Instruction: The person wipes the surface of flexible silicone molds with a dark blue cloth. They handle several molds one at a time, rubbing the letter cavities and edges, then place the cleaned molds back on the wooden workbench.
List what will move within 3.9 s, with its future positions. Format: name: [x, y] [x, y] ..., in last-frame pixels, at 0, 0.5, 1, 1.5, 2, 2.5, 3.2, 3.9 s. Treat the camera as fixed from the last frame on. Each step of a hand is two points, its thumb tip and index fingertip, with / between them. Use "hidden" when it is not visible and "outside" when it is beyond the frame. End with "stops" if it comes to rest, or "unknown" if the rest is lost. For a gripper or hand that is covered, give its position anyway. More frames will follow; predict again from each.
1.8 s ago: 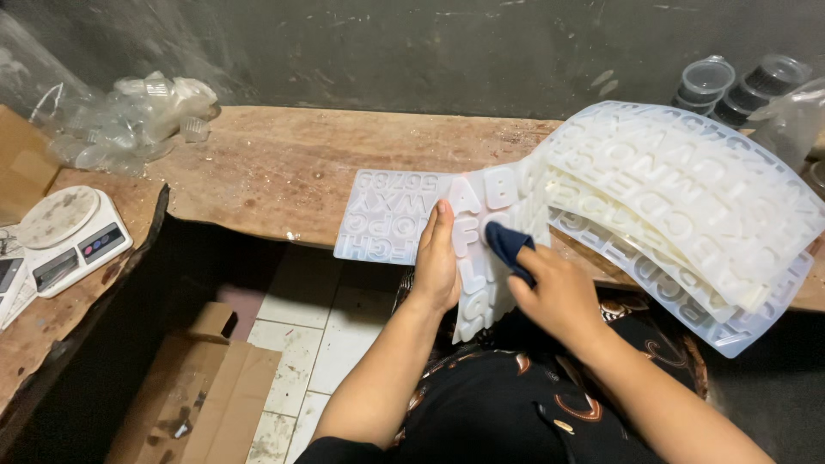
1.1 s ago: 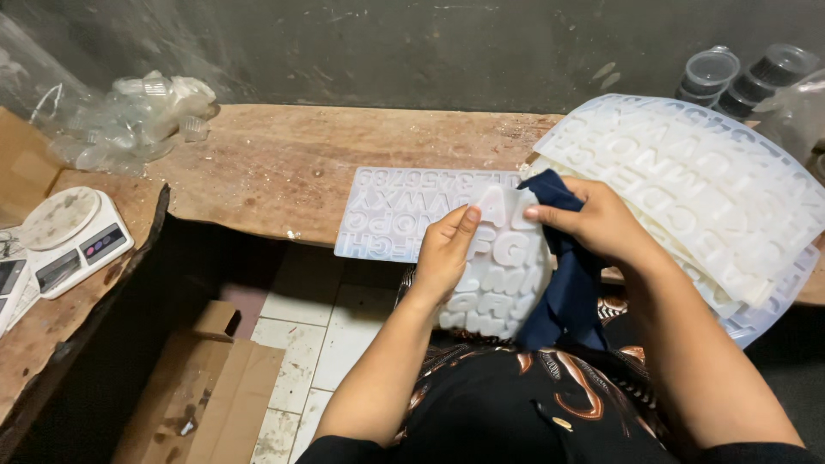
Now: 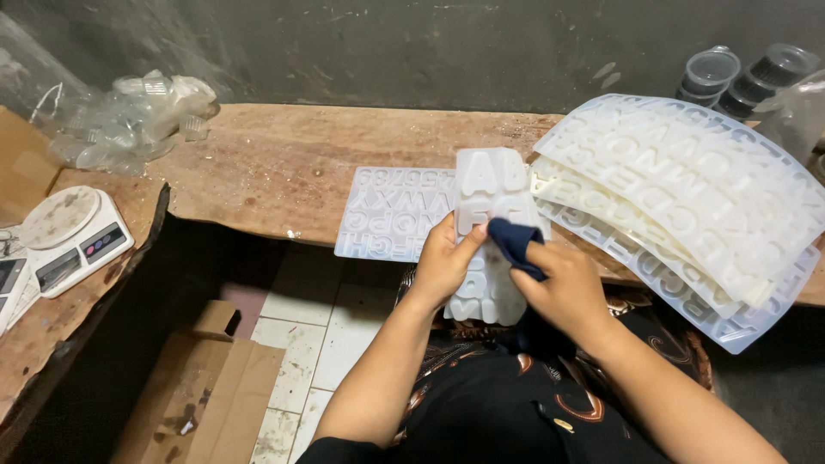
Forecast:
dark blue cloth: [518, 250] [532, 238] [527, 249] [533, 232] [517, 246] [525, 249] [494, 262] [507, 268]
left hand: [487, 222]/[488, 216] [483, 219]/[484, 208] [478, 213]/[480, 202] [486, 221]/[486, 212] [484, 225]/[485, 216] [482, 220]/[482, 211] [471, 208]/[489, 199] [463, 207]/[477, 197]
right hand: [515, 272]/[513, 257] [527, 260]/[532, 254] [523, 272]/[525, 261] [525, 250]/[532, 248] [510, 269]/[519, 260] [519, 273]/[528, 268] [498, 291]/[494, 270] [511, 297]/[512, 280]

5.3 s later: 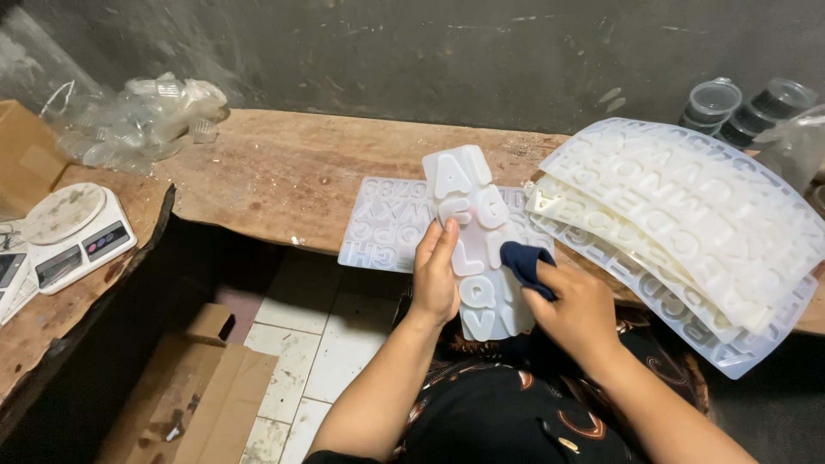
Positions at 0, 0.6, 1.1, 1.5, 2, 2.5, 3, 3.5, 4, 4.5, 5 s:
white silicone alphabet mold: [481, 244] [479, 252] [484, 253] [483, 253] [487, 244] [499, 242] [493, 238] [489, 236] [493, 237] [485, 234] [486, 233]
dark blue cloth: [527, 266] [531, 269] [534, 269] [519, 283] [517, 290] [518, 287] [508, 288] [512, 286] [520, 284] [520, 285] [511, 291]
left hand: [452, 219]/[466, 205] [442, 220]/[455, 204] [445, 218]/[458, 205] [446, 219]/[457, 199] [458, 221]/[466, 200] [489, 240]/[485, 206] [481, 234]/[478, 203] [475, 227]/[472, 196] [479, 229]/[480, 201] [466, 222]/[469, 197] [459, 218]/[461, 194]
right hand: [527, 290]/[527, 274] [530, 298]/[530, 283] [535, 295]/[536, 281] [523, 307]/[521, 295] [525, 317]/[519, 301] [514, 317]/[514, 301] [508, 319]/[506, 301] [512, 316]/[509, 295] [521, 310]/[517, 292] [519, 311]/[517, 292] [509, 315]/[507, 297]

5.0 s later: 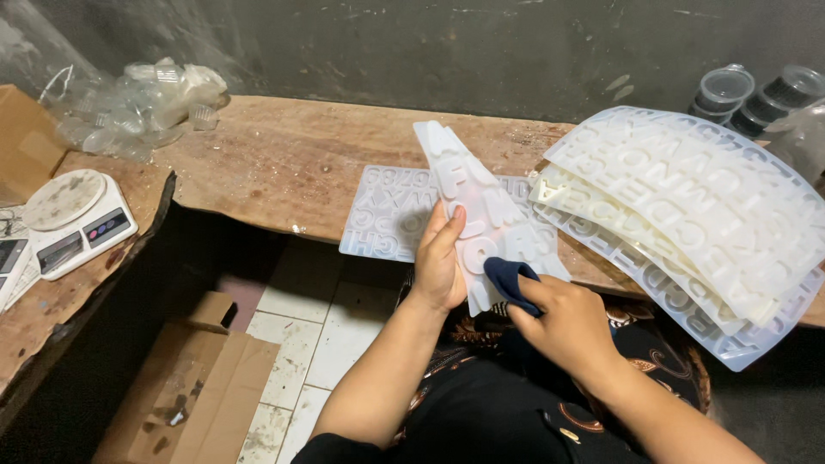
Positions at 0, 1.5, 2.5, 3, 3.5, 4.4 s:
white silicone alphabet mold: [487, 222] [477, 217] [515, 236] [504, 231] [495, 222] [494, 219]
dark blue cloth: [512, 281] [499, 293] [518, 262] [555, 245] [527, 254] [552, 252]
left hand: [460, 207]/[463, 182] [437, 199]/[444, 181] [498, 219]/[503, 225] [481, 211]/[485, 221] [495, 227]/[489, 203] [483, 222]/[490, 217]
right hand: [510, 305]/[508, 287] [502, 319]/[504, 305] [521, 290]/[527, 274] [543, 273]/[563, 276] [518, 279]/[534, 279] [546, 260]/[563, 280]

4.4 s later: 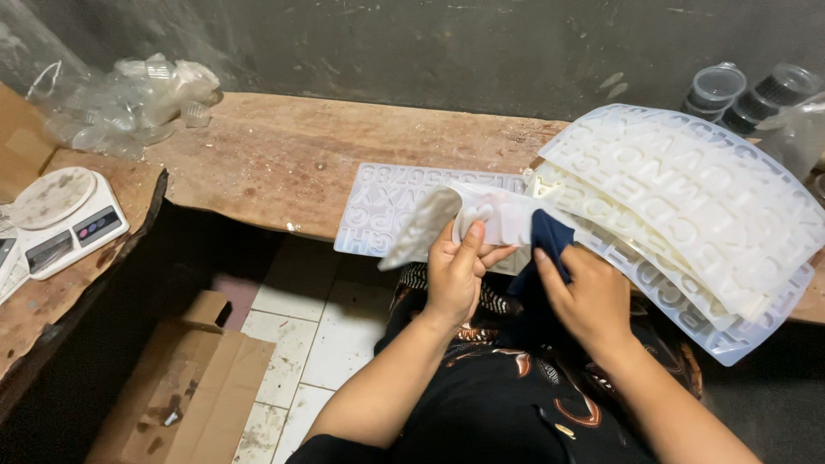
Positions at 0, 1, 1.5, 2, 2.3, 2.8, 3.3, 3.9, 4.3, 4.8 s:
white silicone alphabet mold: [490, 217] [581, 173] [532, 234] [530, 231] [510, 234] [501, 237] [494, 240] [506, 247] [508, 233] [486, 245]
dark blue cloth: [547, 249] [522, 245] [494, 259] [507, 266] [523, 259] [524, 254] [523, 250] [512, 256] [542, 252] [520, 257]
left hand: [478, 219]/[485, 214] [518, 193]/[520, 180] [486, 218]/[491, 217] [475, 207]/[490, 203] [470, 205]/[487, 202] [470, 206]/[486, 206] [462, 204]/[478, 207] [487, 224]/[488, 219] [473, 218]/[497, 216] [452, 222]/[485, 214]
right hand: [541, 257]/[558, 277] [509, 272]/[537, 278] [488, 277]/[497, 271] [504, 278]/[514, 275] [521, 273]/[527, 268] [523, 273]/[531, 268] [520, 273]/[526, 267] [517, 276]/[513, 260] [547, 257]/[545, 255] [518, 278]/[522, 277]

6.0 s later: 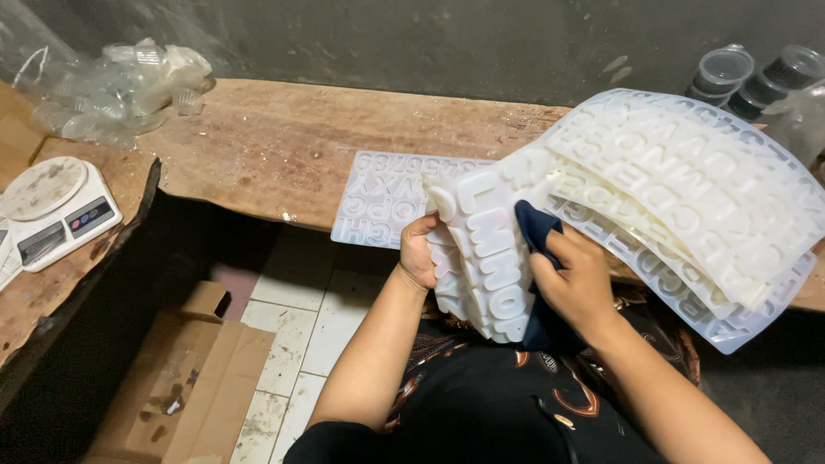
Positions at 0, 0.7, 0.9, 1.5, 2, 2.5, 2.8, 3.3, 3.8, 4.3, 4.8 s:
white silicone alphabet mold: [494, 245] [490, 235] [497, 224] [501, 223] [496, 223] [491, 220] [489, 218] [498, 218] [493, 218] [490, 217] [487, 214]
dark blue cloth: [538, 237] [533, 243] [518, 252] [524, 245] [519, 249] [521, 252] [506, 268] [513, 256] [515, 257] [539, 248] [541, 248]
left hand: [437, 219]/[468, 205] [472, 196]/[494, 180] [486, 205]/[502, 181] [485, 199]/[509, 180] [478, 201]/[502, 178] [470, 198]/[492, 174] [465, 193]/[503, 175] [459, 198]/[513, 190] [457, 196]/[510, 188] [451, 194]/[503, 180] [447, 191]/[498, 176]
right hand: [543, 256]/[538, 249] [533, 264]/[528, 249] [517, 277]/[517, 267] [523, 270]/[521, 258] [518, 277]/[515, 265] [523, 279]/[520, 270] [505, 289]/[503, 279] [513, 286]/[515, 276] [512, 284]/[517, 278] [531, 274]/[534, 277] [538, 271]/[540, 272]

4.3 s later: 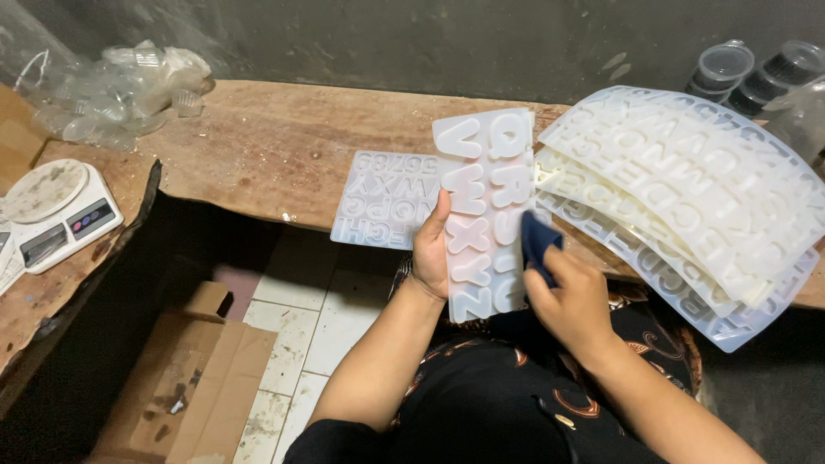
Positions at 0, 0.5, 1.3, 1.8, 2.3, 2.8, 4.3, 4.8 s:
white silicone alphabet mold: [489, 214] [485, 211] [494, 216] [493, 217] [483, 216] [480, 212] [465, 210] [468, 208]
dark blue cloth: [539, 245] [541, 245] [534, 241] [528, 239] [509, 262] [536, 247] [528, 271] [534, 251]
left hand: [449, 191]/[502, 176] [445, 189]/[496, 173] [458, 194]/[512, 182] [460, 199]/[511, 182] [445, 191]/[488, 171] [434, 187]/[475, 164] [417, 186]/[456, 163] [423, 191]/[462, 169]
right hand: [531, 271]/[534, 274] [538, 268]/[540, 269] [536, 266]/[538, 258] [530, 260]/[529, 255] [505, 287]/[508, 278] [533, 272]/[535, 264] [520, 295]/[514, 286] [540, 272]/[537, 266]

